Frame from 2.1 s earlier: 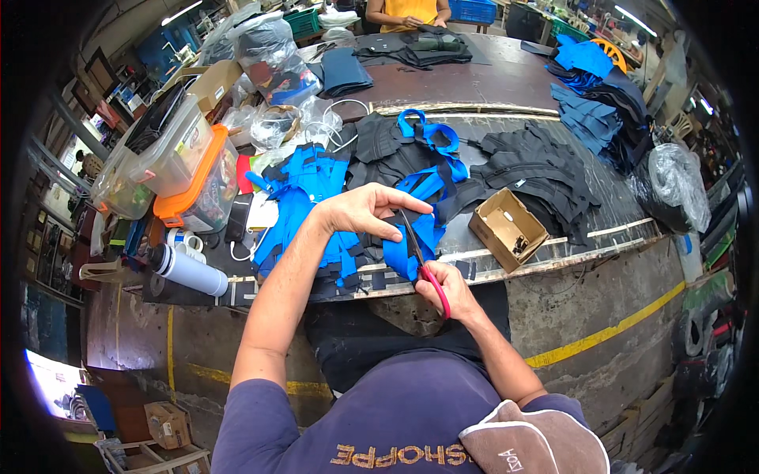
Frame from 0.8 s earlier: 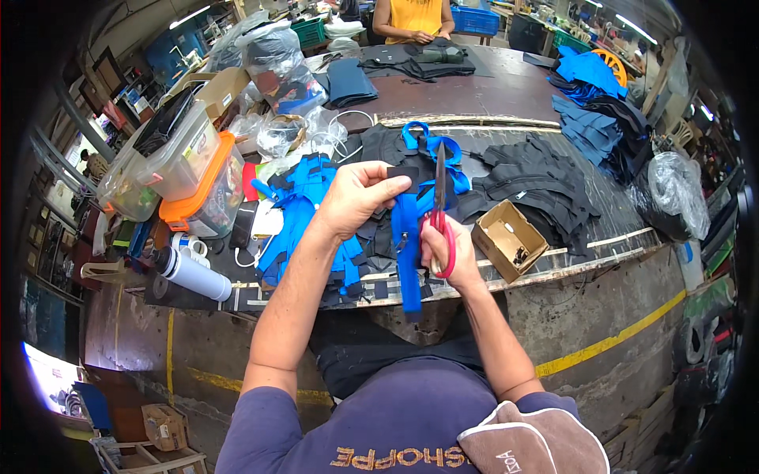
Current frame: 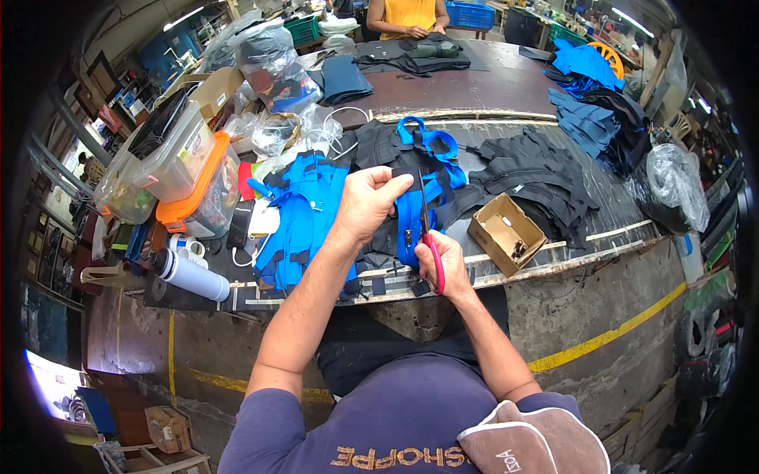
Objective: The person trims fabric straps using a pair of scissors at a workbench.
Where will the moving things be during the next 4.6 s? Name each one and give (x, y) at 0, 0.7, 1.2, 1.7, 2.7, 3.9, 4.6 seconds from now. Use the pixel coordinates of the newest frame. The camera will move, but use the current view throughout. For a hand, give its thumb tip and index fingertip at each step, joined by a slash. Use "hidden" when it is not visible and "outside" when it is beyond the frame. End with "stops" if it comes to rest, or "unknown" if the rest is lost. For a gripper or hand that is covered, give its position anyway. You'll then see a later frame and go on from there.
red-handled scissors: (428, 237) (431, 235) (466, 229) (469, 250) (426, 285) (426, 285) (450, 244)
blue zipper strap with black tabs: (408, 223) (410, 230) (301, 114) hidden hidden hidden hidden
blue zipper strap with black tabs: hidden hidden hidden (430, 231) (391, 259) (405, 270) (410, 261)
long looped blue zipper strip: (436, 150) (436, 150) (436, 150) (430, 166) (429, 181) stops
left hand: (411, 177)/(399, 195) (410, 183)/(404, 193) (278, 102)/(281, 97) (418, 241)/(407, 211) (386, 236)/(400, 225) (403, 258)/(427, 233) (407, 251)/(430, 217)
right hand: (412, 245)/(422, 254) (415, 242)/(421, 252) (453, 233)/(450, 246) (456, 254)/(456, 265) (421, 297)/(428, 308) (416, 298)/(424, 305) (416, 263)/(431, 258)

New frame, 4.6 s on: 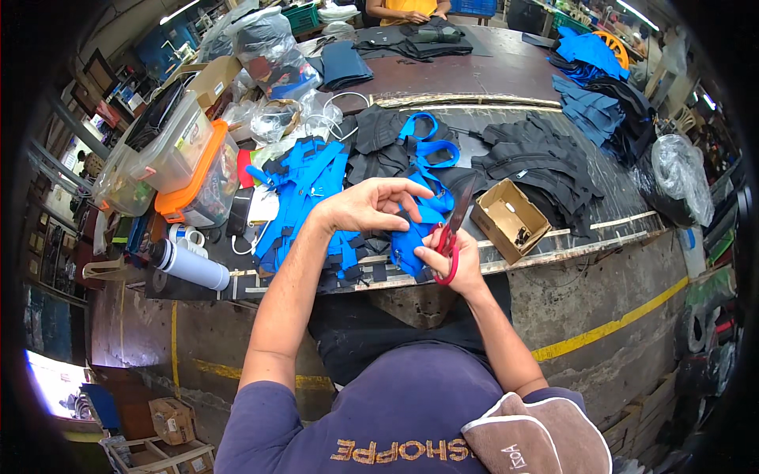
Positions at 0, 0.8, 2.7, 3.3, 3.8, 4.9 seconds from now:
red-handled scissors: (452, 230) (463, 216) (428, 269) (429, 267) (460, 258) (458, 257)
blue zipper strap with black tabs: (410, 246) (410, 245) hidden (410, 256) (308, 215) hidden
long looped blue zipper strip: (432, 166) (427, 164) hidden (427, 165) (414, 177) (426, 159)
left hand: (407, 237)/(431, 202) (390, 226)/(408, 216) unknown
right hand: (417, 249)/(432, 243) (435, 233)/(450, 234) (415, 281)/(424, 289) (416, 283)/(427, 288) (445, 268)/(454, 275) (443, 265)/(452, 273)

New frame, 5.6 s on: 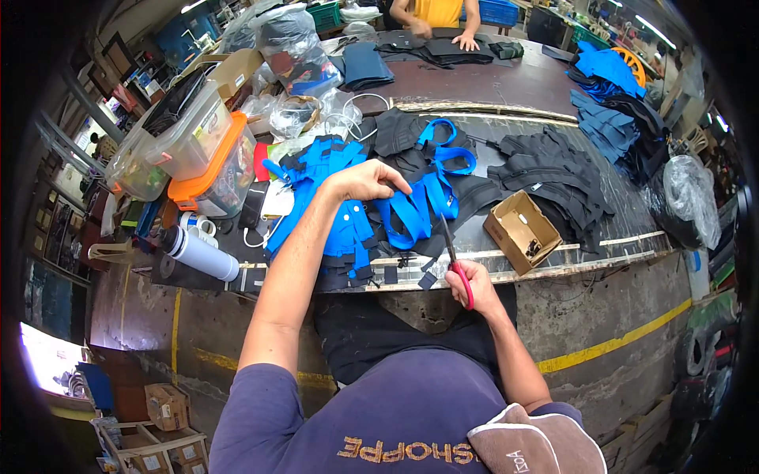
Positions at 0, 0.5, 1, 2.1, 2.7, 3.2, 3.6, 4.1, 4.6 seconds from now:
red-handled scissors: (455, 263) (437, 257) (435, 255) (438, 258) (463, 218) (463, 260) (439, 274) stops
blue zipper strap with black tabs: (400, 223) (407, 237) (411, 243) (413, 252) (420, 247) (420, 248) (423, 249) stops
left hand: (399, 199)/(411, 192) (403, 214)/(423, 195) (413, 224)/(433, 202) (412, 237)/(438, 206) (406, 227)/(429, 204) (401, 224)/(424, 209) (414, 229)/(439, 209) stops
right hand: (444, 273)/(453, 282) (428, 265)/(436, 279) (424, 262)/(430, 275) (424, 268)/(438, 277) (433, 241)/(447, 235) (450, 275)/(457, 283) (429, 288)/(437, 297) stops

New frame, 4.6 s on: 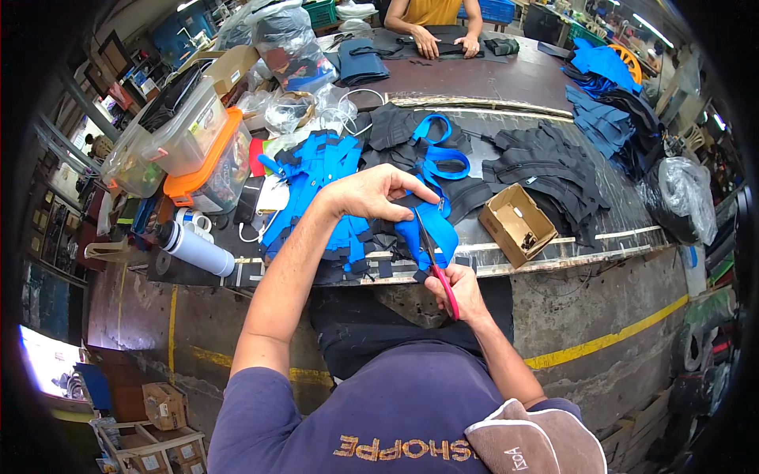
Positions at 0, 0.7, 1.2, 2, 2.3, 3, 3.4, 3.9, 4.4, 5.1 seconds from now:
red-handled scissors: (434, 267) (430, 273) (433, 266) (436, 261) (462, 225) (458, 217) (444, 240) (443, 239) (443, 236) (455, 234)
blue zipper strap with black tabs: (420, 243) (410, 232) (412, 238) (414, 244) (418, 230) (425, 227) (428, 234) (425, 234) (424, 237) (308, 108)
left hand: (410, 221)/(437, 201) (402, 209)/(431, 188) (411, 221)/(438, 193) (415, 232)/(442, 201) (419, 219)/(442, 177) (424, 178)/(420, 179) (433, 182)/(424, 187) (435, 189)/(430, 194) (440, 195)/(434, 200) (289, 96)/(291, 91)
right hand: (423, 280)/(431, 285) (423, 288)/(428, 296) (423, 280)/(428, 285) (419, 277)/(434, 282) (424, 245)/(437, 239) (441, 225)/(439, 230) (427, 255)/(435, 255) (426, 251)/(434, 257) (425, 249)/(436, 257) (444, 235)/(446, 252)

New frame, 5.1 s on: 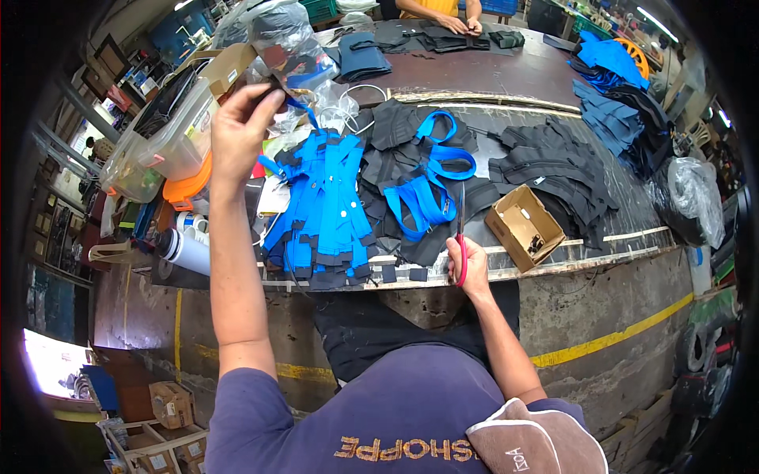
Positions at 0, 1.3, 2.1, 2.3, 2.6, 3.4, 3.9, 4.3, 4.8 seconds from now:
red-handled scissors: (460, 237) (457, 262) (437, 254) (438, 253) (439, 248) (435, 249) (437, 243) (453, 217) (464, 205)
blue zipper strap with black tabs: hidden (414, 226) (408, 234) (407, 234) (410, 241) (410, 239) (412, 244) (412, 247) (420, 247)
long looped blue zipper strip: (434, 178) (447, 183) (433, 195) (437, 198) (438, 202) (438, 201) (439, 203) (430, 198) (428, 195)
left hand: (281, 100)/(283, 95) (424, 186)/(438, 182) (413, 206)/(430, 183) (414, 203)/(430, 178) (420, 214)/(438, 185) (421, 217)/(431, 169) (425, 223)/(435, 175) (418, 219)/(430, 174) (403, 228)/(419, 209)
right hand: (448, 239)/(450, 255) (445, 271)/(450, 279) (430, 260)/(435, 278) (430, 260)/(436, 277) (428, 253)/(433, 270) (423, 254)/(433, 268) (425, 249)/(431, 264) (424, 231)/(435, 227) (433, 226)/(444, 222)

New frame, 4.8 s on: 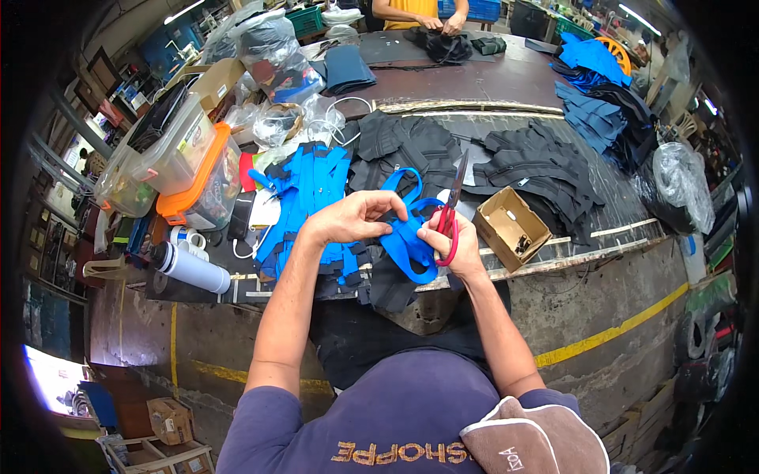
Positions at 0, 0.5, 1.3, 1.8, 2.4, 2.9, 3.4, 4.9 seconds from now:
red-handled scissors: (451, 209) (432, 274) (424, 273) (426, 275) (426, 274) (445, 213) (447, 181) (428, 223)
blue zipper strap with black tabs: (409, 251) (399, 254) (405, 259) (404, 260) (404, 261) (407, 231) (412, 221) (408, 231)
left hand: (392, 233)/(406, 214) (380, 233)/(403, 215) (402, 246)/(425, 228) (401, 246)/(424, 228) (400, 252)/(424, 231) (402, 205)/(413, 175) (408, 166)/(398, 174) (411, 184)/(407, 187)
right hand: (421, 230)/(432, 226) (426, 288)/(432, 294) (415, 285)/(423, 293) (415, 288)/(426, 297) (413, 289)/(428, 294) (410, 236)/(426, 226) (424, 190)/(422, 194) (413, 233)/(419, 242)

